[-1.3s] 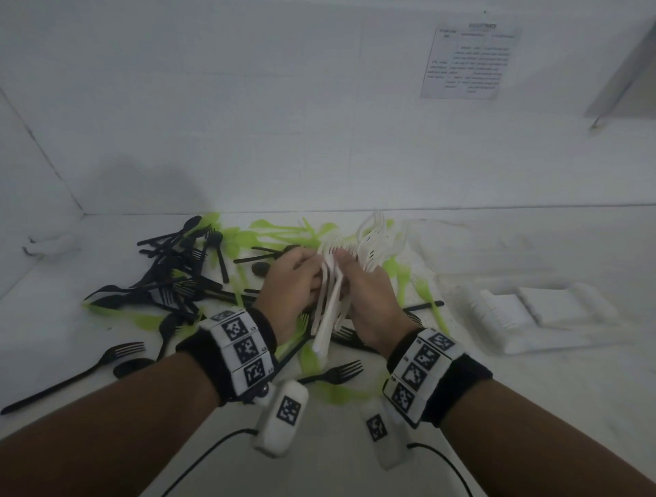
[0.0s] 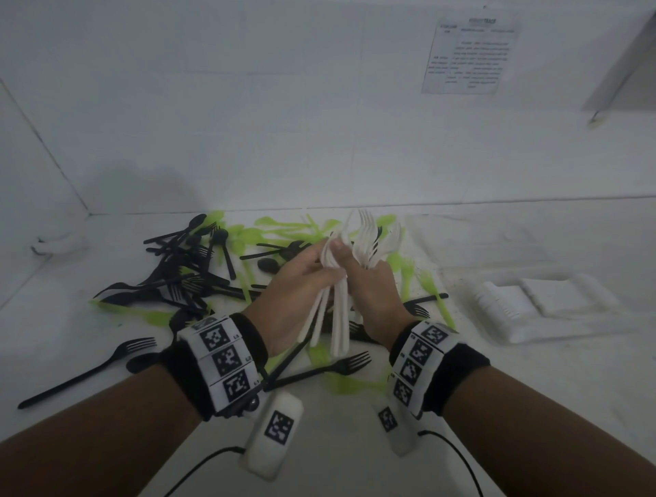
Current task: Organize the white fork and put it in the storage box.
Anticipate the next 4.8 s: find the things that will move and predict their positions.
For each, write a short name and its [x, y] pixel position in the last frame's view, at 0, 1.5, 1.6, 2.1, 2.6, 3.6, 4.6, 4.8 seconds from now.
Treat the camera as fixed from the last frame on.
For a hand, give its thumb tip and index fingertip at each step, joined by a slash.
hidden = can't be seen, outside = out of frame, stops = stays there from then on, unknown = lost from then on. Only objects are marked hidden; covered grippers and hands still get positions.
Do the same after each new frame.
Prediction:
bunch of white plastic forks: [340, 282] [333, 281] [331, 280] [332, 278] [335, 285] [340, 284] [326, 283] [323, 286]
left hand: [339, 270]/[350, 246] [290, 263]/[299, 256] [293, 259]/[297, 259] [308, 262]/[317, 256] [314, 268]/[314, 265] [346, 290]/[326, 249] [334, 246]/[326, 271] [317, 251]/[323, 270]
right hand: [336, 243]/[330, 258] [342, 269]/[332, 256] [338, 269]/[328, 255] [328, 261]/[318, 265] [350, 256]/[345, 259] [336, 263]/[330, 278] [320, 265]/[315, 295] [321, 268]/[305, 289]

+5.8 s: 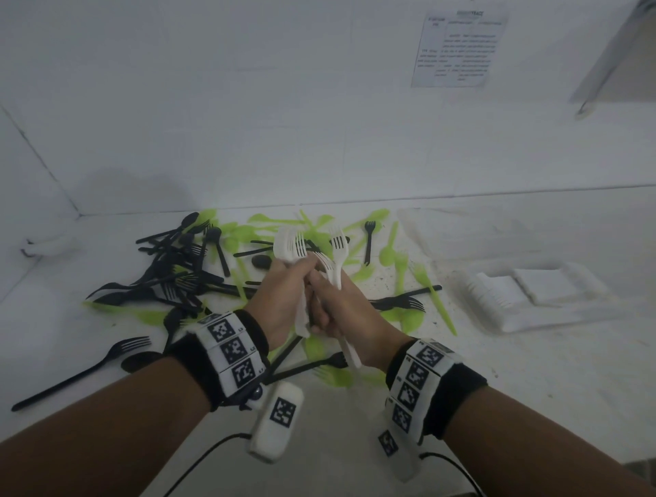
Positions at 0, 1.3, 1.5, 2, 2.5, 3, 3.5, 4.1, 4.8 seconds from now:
bunch of white plastic forks: [316, 282] [291, 290] [278, 293] [228, 289] [245, 272] [238, 272] [238, 274] [243, 278] [268, 301]
left hand: [320, 256]/[327, 271] [294, 288]/[298, 264] [278, 286]/[281, 267] [228, 273]/[230, 277] [243, 265]/[252, 256] [235, 267]/[248, 269] [232, 264]/[228, 285] [241, 268]/[258, 266] [266, 321]/[262, 307]
right hand: [311, 269]/[304, 284] [277, 278]/[252, 247] [261, 269]/[241, 251] [267, 271]/[259, 270] [244, 271]/[227, 257] [231, 262]/[216, 253] [251, 288]/[238, 254] [248, 283]/[233, 257] [270, 307]/[262, 289]

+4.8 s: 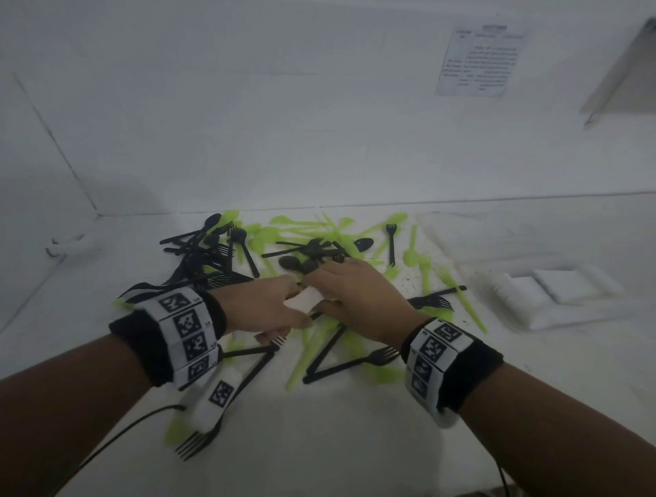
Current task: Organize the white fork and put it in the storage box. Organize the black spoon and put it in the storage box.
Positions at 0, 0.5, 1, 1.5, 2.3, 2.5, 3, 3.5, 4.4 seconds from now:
bunch of white plastic forks: [304, 300] [425, 286] [561, 277] [576, 286] [569, 282] [563, 281] stops
left hand: [314, 319]/[306, 305] [436, 290]/[436, 275] [597, 277]/[582, 263] [611, 289]/[592, 280] [609, 293]/[598, 290] [602, 275]/[593, 268] [461, 258]/[417, 226] [374, 303]/[356, 296] [336, 338]/[329, 338]
right hand: [313, 306]/[305, 288] [461, 292]/[450, 266] [618, 278]/[602, 254] [633, 284]/[614, 270] [622, 270]/[630, 282] [627, 249]/[619, 247] [504, 236]/[481, 220] [418, 300]/[414, 289] [385, 319]/[378, 314]

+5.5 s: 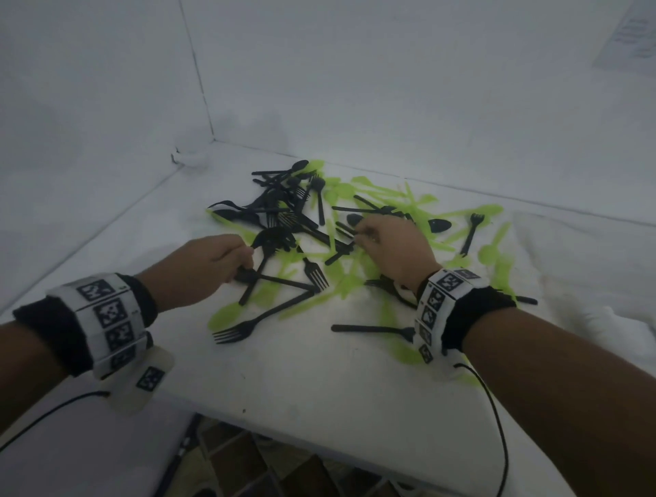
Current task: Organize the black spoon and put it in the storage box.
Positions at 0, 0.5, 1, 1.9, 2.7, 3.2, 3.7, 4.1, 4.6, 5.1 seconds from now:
bunch of black plastic spoons: [256, 249] [295, 237] [334, 222] [329, 212] [395, 243] [399, 229] [386, 228] [328, 209] [290, 198] [249, 213]
bunch of black plastic spoons: hidden hidden hidden [432, 215] [457, 204] [523, 154] [451, 214] [419, 192] [352, 233] [345, 176]
left hand: [248, 246]/[248, 269] [309, 203]/[315, 229] [345, 233]/[346, 241] [341, 227]/[338, 222] [401, 244]/[388, 253] [406, 232]/[395, 240] [391, 245]/[384, 236] [325, 219]/[336, 218] [299, 208]/[301, 212] [263, 220]/[246, 239]
right hand: [357, 235]/[357, 235] [341, 255]/[318, 242] [347, 250]/[353, 240] [434, 231]/[430, 236] [448, 220]/[451, 217] [503, 161]/[509, 163] [448, 215]/[446, 226] [415, 195]/[417, 206] [355, 251]/[352, 249] [332, 191]/[325, 196]

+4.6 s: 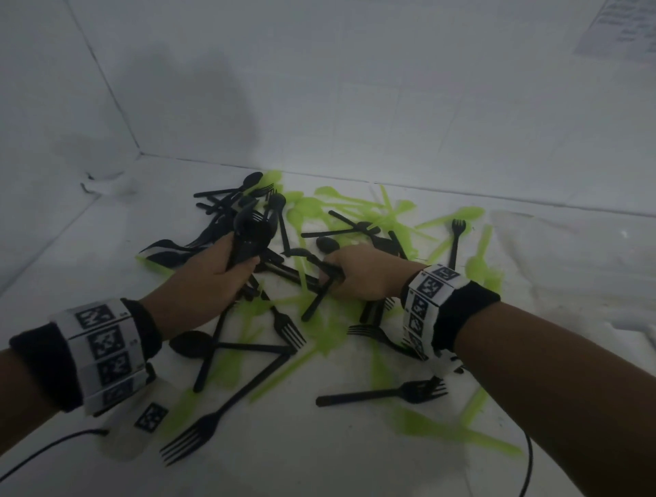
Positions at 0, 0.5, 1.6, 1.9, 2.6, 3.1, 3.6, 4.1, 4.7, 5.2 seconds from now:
bunch of black plastic spoons: [244, 244] [190, 272] [194, 278] [172, 267] [138, 254] [270, 222] [462, 253] [560, 297] [485, 289] [473, 269]
bunch of black plastic spoons: [326, 266] [311, 208] [256, 227] [229, 244] [251, 209] [399, 199] [559, 277] [621, 311] [583, 298] [534, 283]
left hand: [257, 255]/[261, 260] [211, 279]/[192, 305] [201, 297]/[201, 304] [196, 292]/[193, 276] [159, 261]/[160, 267] [286, 225]/[289, 246] [482, 260]/[480, 280] [600, 312]/[573, 322] [513, 298]/[499, 319] [496, 274]/[504, 275]
right hand: [332, 289]/[328, 285] [296, 227]/[289, 234] [249, 235]/[255, 244] [224, 260]/[231, 265] [250, 225]/[257, 229] [389, 204]/[401, 200] [549, 264]/[541, 267] [606, 285]/[593, 290] [576, 279]/[573, 277] [529, 260]/[516, 269]

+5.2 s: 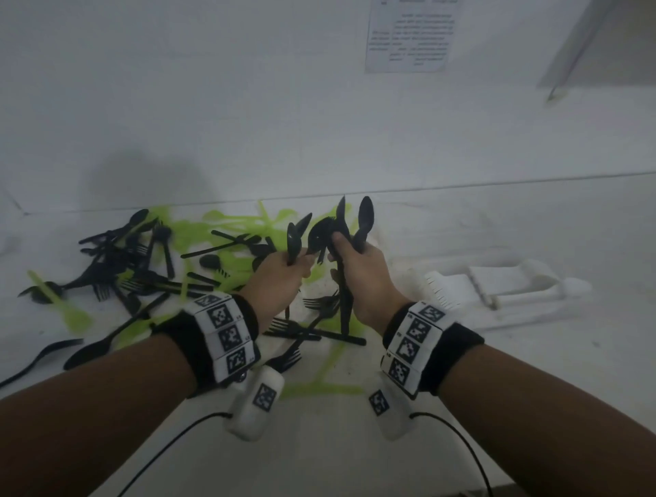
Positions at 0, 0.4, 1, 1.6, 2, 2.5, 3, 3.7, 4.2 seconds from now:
bunch of black plastic spoons: [296, 251] [290, 262] [269, 264] [318, 278] [299, 277] [263, 267] [259, 265] [281, 250] [260, 255]
bunch of black plastic spoons: [344, 251] [371, 249] [372, 249] [332, 265] [324, 272] [341, 275] [321, 270] [316, 269] [341, 264]
left hand: [312, 251]/[325, 251] [308, 267]/[299, 270] [295, 259]/[292, 265] [328, 261]/[347, 266] [305, 279]/[330, 280] [276, 270]/[271, 285] [277, 243]/[271, 254] [300, 241]/[297, 240] [262, 239]/[269, 241]
right hand: [337, 234]/[328, 243] [365, 233]/[357, 237] [368, 234]/[363, 231] [315, 249]/[306, 253] [297, 260]/[290, 275] [330, 290]/[329, 291] [295, 254]/[295, 263] [288, 261]/[282, 246] [333, 251]/[326, 253]

